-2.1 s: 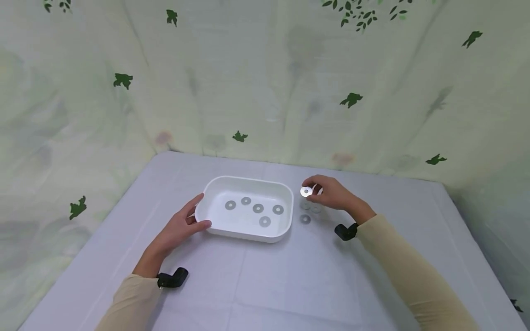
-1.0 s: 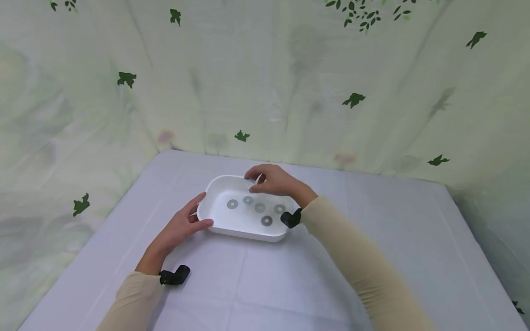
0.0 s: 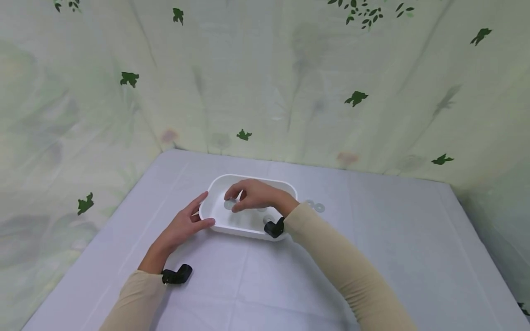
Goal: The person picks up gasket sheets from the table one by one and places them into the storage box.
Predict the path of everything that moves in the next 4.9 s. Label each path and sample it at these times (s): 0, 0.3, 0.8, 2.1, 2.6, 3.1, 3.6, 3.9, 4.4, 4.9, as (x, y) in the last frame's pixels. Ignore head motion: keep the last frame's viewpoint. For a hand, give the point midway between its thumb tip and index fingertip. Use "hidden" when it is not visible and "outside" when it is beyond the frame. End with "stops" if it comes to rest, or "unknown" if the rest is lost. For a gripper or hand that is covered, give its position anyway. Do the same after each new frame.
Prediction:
round silver gasket: (320, 208) (320, 208) (320, 208) (321, 206) (320, 205) (312, 176) (259, 185) (246, 195) (244, 201) (249, 200)
right hand: (222, 205) (233, 190) (276, 182) (312, 206) (311, 206) (300, 180) (250, 188) (238, 198) (235, 203) (241, 202)

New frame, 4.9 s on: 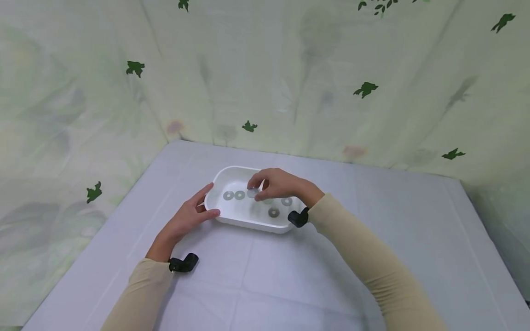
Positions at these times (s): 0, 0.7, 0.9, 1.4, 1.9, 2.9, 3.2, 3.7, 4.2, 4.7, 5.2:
round silver gasket: (253, 193) (255, 209) stops
round silver gasket: (314, 197) (314, 197) (314, 197) (314, 197) (314, 196) (315, 193) (315, 175) (282, 173) (253, 187) (243, 196) (242, 213)
right hand: (245, 195) (276, 185) (300, 184) (310, 194) (309, 197) (307, 193) (306, 176) (273, 176) (244, 189) (236, 198) (235, 194)

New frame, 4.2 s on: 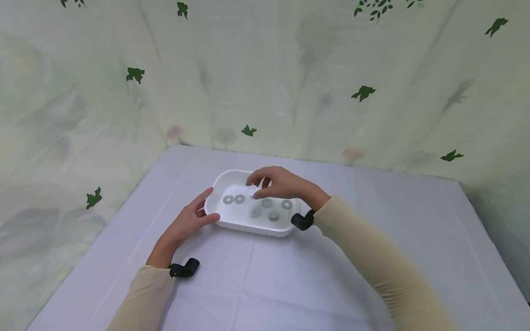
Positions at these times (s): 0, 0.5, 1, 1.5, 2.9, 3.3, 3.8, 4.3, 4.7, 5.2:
round silver gasket: (253, 190) (243, 199) (242, 216) stops
round silver gasket: (313, 214) (313, 214) (313, 214) (313, 214) (310, 213) (309, 214) (310, 196) (271, 179) (241, 189) (228, 202)
right hand: (243, 192) (235, 201) (235, 197) (278, 195) (304, 215) (300, 214) (301, 199) (263, 180) (234, 191) (221, 204)

